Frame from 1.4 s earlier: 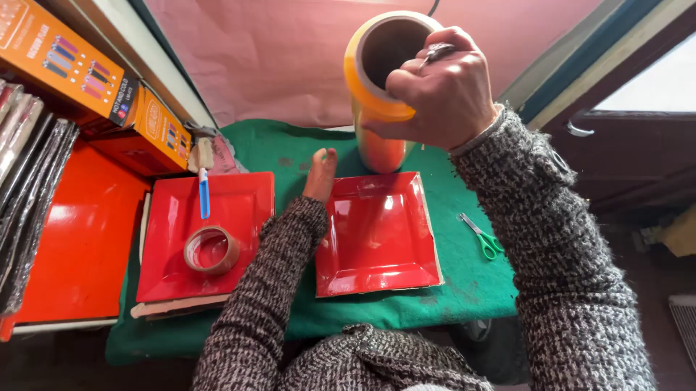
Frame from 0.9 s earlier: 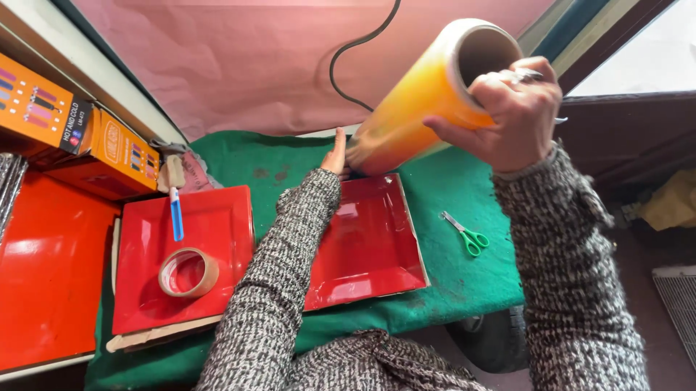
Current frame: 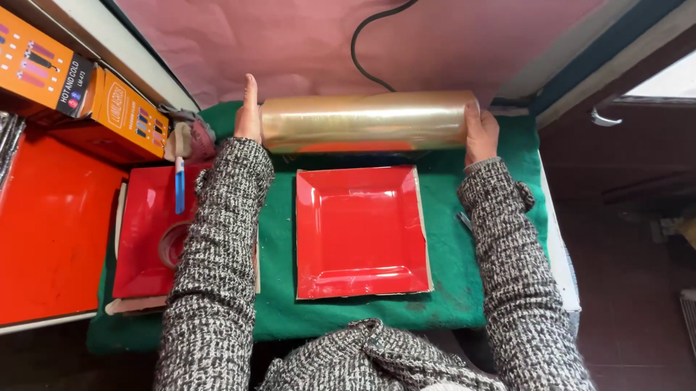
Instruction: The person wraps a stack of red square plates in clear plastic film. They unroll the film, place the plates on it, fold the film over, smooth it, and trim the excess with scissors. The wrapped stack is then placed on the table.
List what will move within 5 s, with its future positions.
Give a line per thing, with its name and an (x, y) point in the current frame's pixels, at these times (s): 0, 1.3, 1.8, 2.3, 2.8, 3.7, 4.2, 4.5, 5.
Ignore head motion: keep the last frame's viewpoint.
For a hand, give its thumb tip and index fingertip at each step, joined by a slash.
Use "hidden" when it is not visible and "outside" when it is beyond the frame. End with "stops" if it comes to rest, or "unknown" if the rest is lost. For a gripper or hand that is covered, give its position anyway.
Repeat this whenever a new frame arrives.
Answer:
roll of clear plastic film: (364, 123) (376, 115) stops
left hand: (246, 77)/(274, 104) (297, 148)/(283, 148) (299, 148)/(297, 146) (299, 143)/(299, 141) (300, 144)/(302, 139) (296, 144)/(299, 144) (302, 145)/(305, 143) stops
right hand: (474, 103)/(462, 111) (478, 94)/(468, 95) (485, 113)/(495, 116) (447, 144)/(443, 148) (435, 142)/(431, 141) (431, 140)/(426, 143) (425, 142)/(420, 147) stops

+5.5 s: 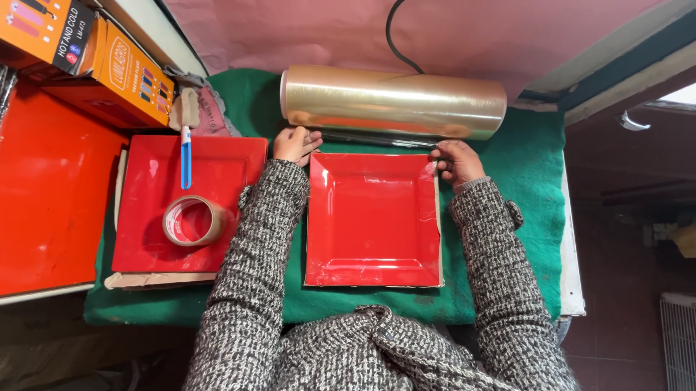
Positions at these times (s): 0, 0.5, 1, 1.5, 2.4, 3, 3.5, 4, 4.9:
left hand: (302, 127)/(306, 130) (298, 144)/(299, 145) (288, 152)/(288, 155) (267, 152)/(269, 157) (279, 223)/(280, 227) (283, 231)/(278, 234) (340, 253)/(331, 229) (324, 236)/(324, 235) (335, 240)/(336, 236)
right hand: (444, 142)/(443, 144) (448, 164)/(447, 167) (452, 172)/(451, 174) (460, 185)/(456, 186) (440, 240)/(439, 242) (435, 243)/(433, 247) (434, 246)/(432, 250) (437, 247)/(433, 250) (449, 261)/(450, 259)

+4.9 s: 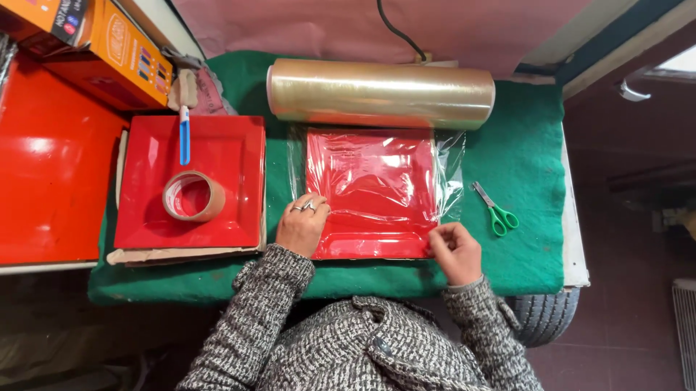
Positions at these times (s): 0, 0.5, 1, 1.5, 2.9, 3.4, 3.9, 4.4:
red square plate with cardboard backing: (371, 193) (371, 193) (376, 191) (376, 208) (261, 200) (221, 189) (225, 184) (214, 191)
roll of brown tape: (194, 198) (194, 198) (194, 198) (194, 198) (141, 186) (118, 186) (117, 193) (117, 193)
left hand: (324, 214)/(325, 210) (331, 208)/(330, 204) (329, 206)/(326, 202) (329, 207)/(324, 199) (156, 202)/(150, 201) (162, 215)/(153, 202) (284, 251)/(260, 218) (331, 237)/(310, 207)
right hand: (432, 234)/(434, 233) (423, 239)/(454, 219) (427, 230)/(433, 227) (419, 249)/(420, 227) (343, 214)/(335, 197) (285, 220)/(285, 201) (307, 217)/(311, 204) (485, 217)/(495, 201)

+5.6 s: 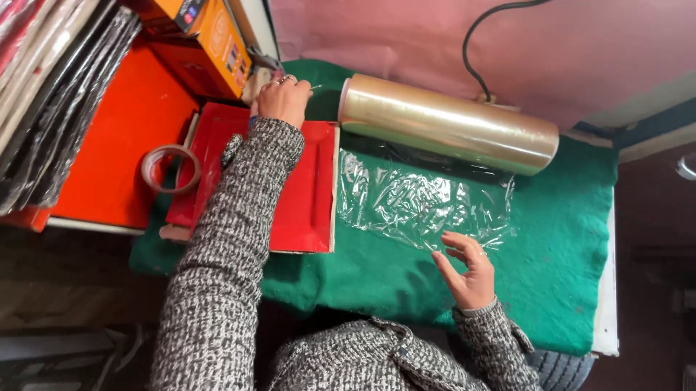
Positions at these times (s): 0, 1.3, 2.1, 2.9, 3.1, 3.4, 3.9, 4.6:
roll of clear plastic film: (449, 124) (446, 130) (475, 139) stops
green-handled scissors: (312, 89) (301, 112) stops
left hand: (310, 93)/(302, 92) (345, 98)/(338, 101) (397, 245)/(397, 213) (365, 211)/(370, 205) (367, 212)/(373, 206) (370, 208)/(375, 202) (380, 201)/(384, 196) (361, 256)/(367, 251)
right hand: (437, 257)/(445, 239) (529, 163)/(535, 156) (496, 246)/(504, 227) (504, 249)/(503, 245) (515, 248)/(513, 244) (532, 239)/(531, 236) (558, 238)/(559, 235) (536, 299)/(530, 292)

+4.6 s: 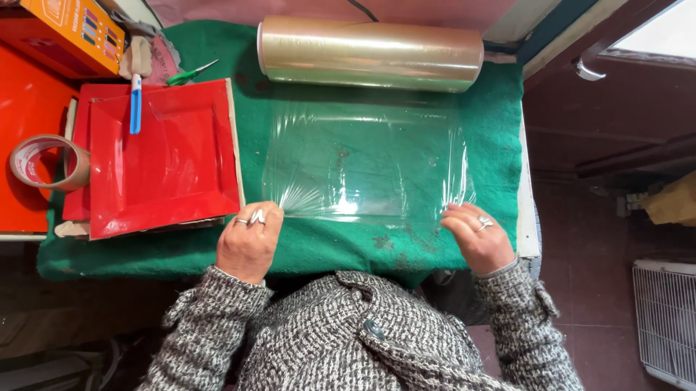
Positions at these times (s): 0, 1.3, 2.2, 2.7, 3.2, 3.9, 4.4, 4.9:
roll of clear plastic film: (370, 54) (370, 54) (370, 54) (370, 54) (370, 54) (353, 64) (356, 45) (369, 37)
left hand: (269, 217)/(274, 211) (276, 236)/(277, 232) (271, 248)/(270, 245) (289, 252)/(275, 246) (371, 240)/(385, 207) (373, 246)/(386, 213) (373, 248)/(386, 213) (316, 220)/(319, 204)
right hand: (454, 225)/(446, 220) (449, 241)/(432, 225) (442, 256)/(422, 239) (440, 262)/(428, 249) (426, 242)/(420, 224) (358, 102)/(355, 72) (355, 104)/(362, 68) (359, 96)/(368, 63)

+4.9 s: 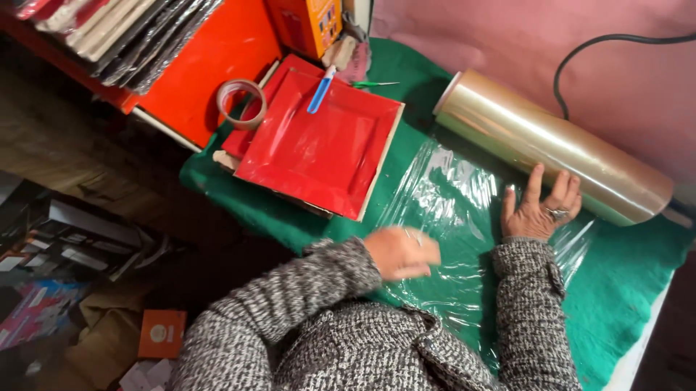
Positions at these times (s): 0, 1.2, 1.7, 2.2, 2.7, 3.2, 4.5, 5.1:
roll of clear plastic film: (552, 148) (534, 147) (535, 150) (521, 149) stops
red square plate with cardboard backing: (321, 144) (329, 136) (379, 139) (470, 238) (469, 231) (479, 224) (491, 220) (491, 220)
left hand: (426, 274)/(436, 262) (330, 183)/(340, 170) (328, 182)/(311, 165) (436, 158)/(441, 157) (442, 164)/(443, 168) (448, 171)/(434, 160) (424, 230)/(425, 191) (378, 269)/(389, 254)
right hand: (509, 188)/(540, 168) (512, 189)/(533, 174) (540, 195)/(557, 175) (599, 217)/(566, 191) (544, 220)/(559, 215) (544, 215)/(553, 210) (595, 280)/(602, 289) (531, 349)/(553, 338)

